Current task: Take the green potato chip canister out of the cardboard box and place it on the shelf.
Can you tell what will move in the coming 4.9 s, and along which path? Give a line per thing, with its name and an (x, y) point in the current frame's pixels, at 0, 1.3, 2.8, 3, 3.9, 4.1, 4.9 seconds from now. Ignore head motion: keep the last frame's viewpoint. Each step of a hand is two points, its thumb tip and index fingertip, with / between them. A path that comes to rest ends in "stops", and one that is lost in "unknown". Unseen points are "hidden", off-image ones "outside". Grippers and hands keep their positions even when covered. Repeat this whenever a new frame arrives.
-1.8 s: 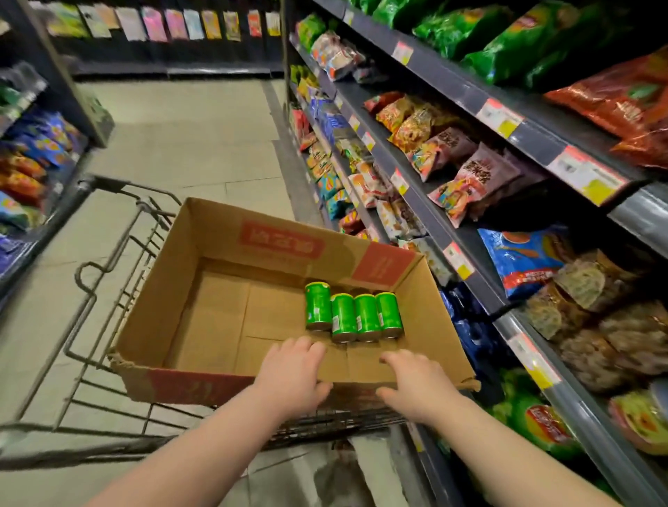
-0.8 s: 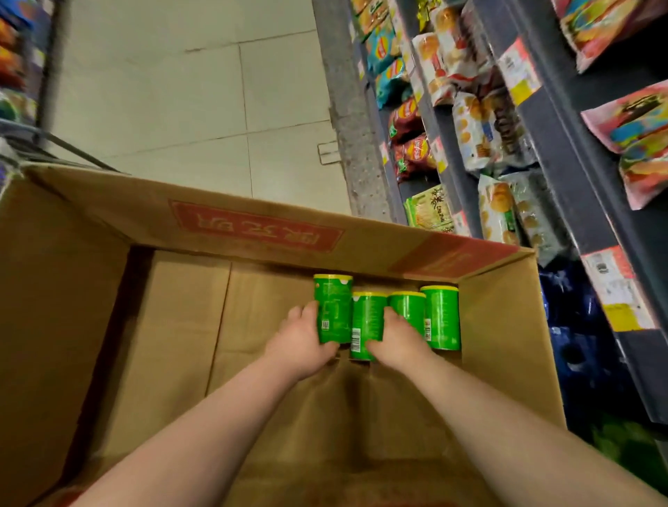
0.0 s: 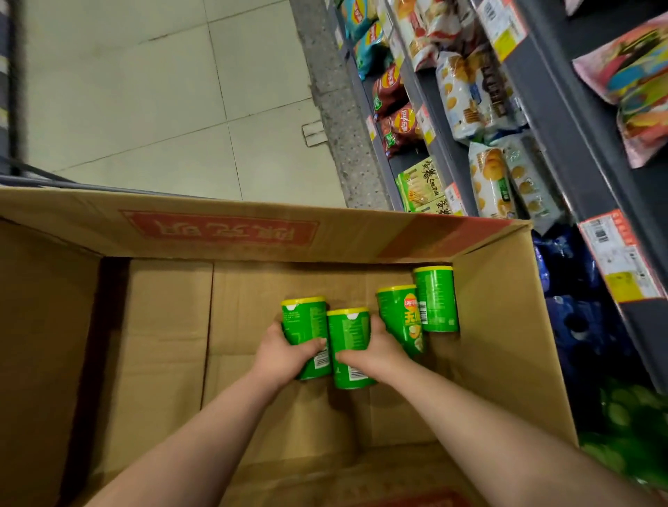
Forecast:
green potato chip canister: (307, 338) outside hidden hidden hidden hidden hidden
green potato chip canister: (352, 348) outside hidden hidden hidden hidden hidden
right hand: (335, 355)/(361, 319) outside unknown

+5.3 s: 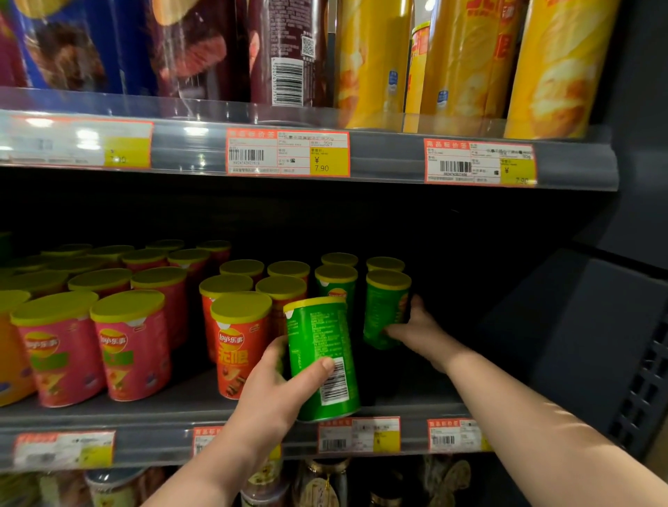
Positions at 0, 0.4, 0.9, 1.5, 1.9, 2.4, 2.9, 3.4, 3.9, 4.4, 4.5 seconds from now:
green potato chip canister: (322, 359) (321, 357) (330, 349) (337, 330) (339, 327) (339, 326) (338, 323) (338, 321) (341, 326) stops
left hand: (331, 365)/(314, 339) (329, 365)/(314, 335) (352, 354)/(320, 318) (335, 443)/(326, 423) (332, 438)/(324, 422) (331, 436)/(324, 419) (333, 440)/(326, 420) (332, 440)/(320, 413) (312, 464)/(300, 417) outside outside
right hand: (380, 332)/(401, 295) (379, 327)/(400, 302) (349, 332)/(352, 310) (328, 360)/(356, 315) (327, 359)/(360, 316) (321, 356)/(353, 322) (322, 353)/(351, 323) (322, 351)/(350, 322) (337, 368)/(354, 323) outside outside

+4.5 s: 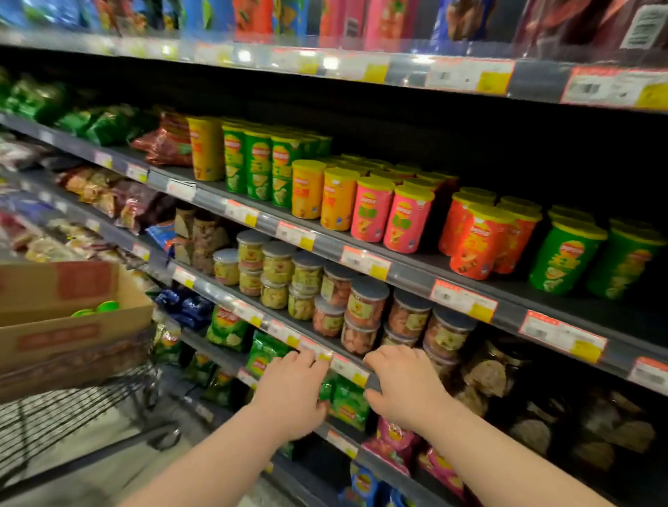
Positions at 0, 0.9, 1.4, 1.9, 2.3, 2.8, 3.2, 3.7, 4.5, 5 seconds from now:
green potato chip canister: (83, 314) (83, 314) (83, 314) (83, 314) (83, 314) (83, 314) (83, 314) (83, 314) (58, 334) (40, 315)
green potato chip canister: (107, 307) (107, 307) (107, 307) (107, 307) (107, 307) (107, 307) (107, 307) (102, 310) (89, 328) (77, 311)
left hand: (332, 395)/(330, 353) (64, 432)/(57, 402) (60, 367)/(46, 351) (24, 327)/(18, 314) outside outside (33, 318)/(32, 316) (59, 329)/(56, 329) (71, 335)/(50, 344) (54, 318)/(35, 324)
right hand: (362, 381)/(361, 353) (116, 404)/(121, 387) (106, 349)/(105, 337) (71, 322)/(77, 310) (40, 319)/(54, 307) (69, 307)/(78, 299) (91, 306)/(99, 303) (95, 318)/(111, 308) (80, 330)/(98, 327) (67, 311)/(87, 309)

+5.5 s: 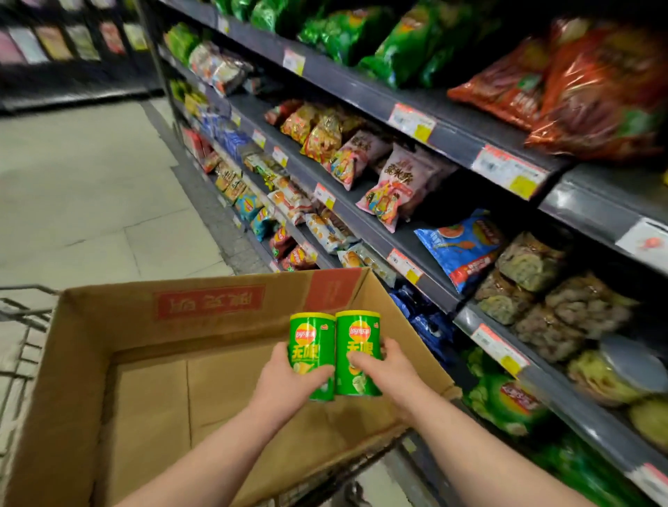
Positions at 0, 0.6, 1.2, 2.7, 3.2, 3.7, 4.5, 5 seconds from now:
green potato chip canister: (312, 355) (432, 417) outside hidden hidden hidden hidden hidden
green potato chip canister: (359, 353) (504, 451) hidden hidden hidden hidden hidden hidden
left hand: (330, 366)/(303, 349) (458, 453)/(425, 404) unknown
right hand: (347, 356)/(369, 337) (495, 451)/(523, 430) unknown

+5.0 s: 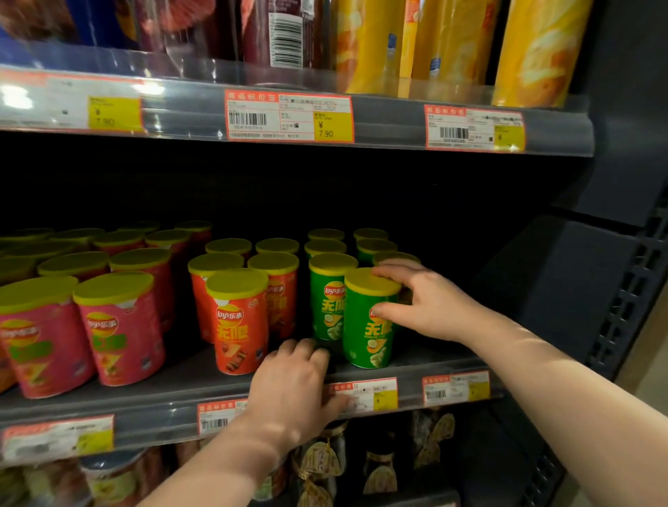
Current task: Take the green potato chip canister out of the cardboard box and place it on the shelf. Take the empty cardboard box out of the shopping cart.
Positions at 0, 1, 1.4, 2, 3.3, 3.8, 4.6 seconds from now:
left hand: (355, 391)/(329, 350) (352, 387)/(330, 346) (281, 461)/(253, 420) outside unknown
right hand: (368, 306)/(366, 261) (372, 313)/(374, 261) (290, 401)/(278, 361) outside unknown

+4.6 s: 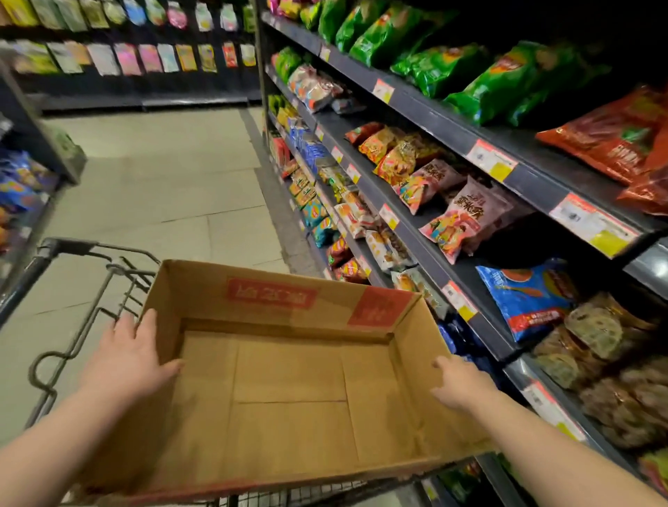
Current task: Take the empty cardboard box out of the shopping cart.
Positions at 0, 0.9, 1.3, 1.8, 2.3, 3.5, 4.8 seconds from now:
open cardboard box: (287, 382) (300, 381) (299, 380) (300, 371) (344, 467) hidden hidden
left hand: (185, 353)/(142, 302) (164, 359)/(117, 321) (164, 351)/(121, 322) (134, 316)/(87, 283) (148, 319)/(115, 269) unknown
right hand: (430, 384)/(431, 359) (427, 359)/(442, 338) (431, 354)/(445, 338) (482, 352)/(511, 333) outside unknown

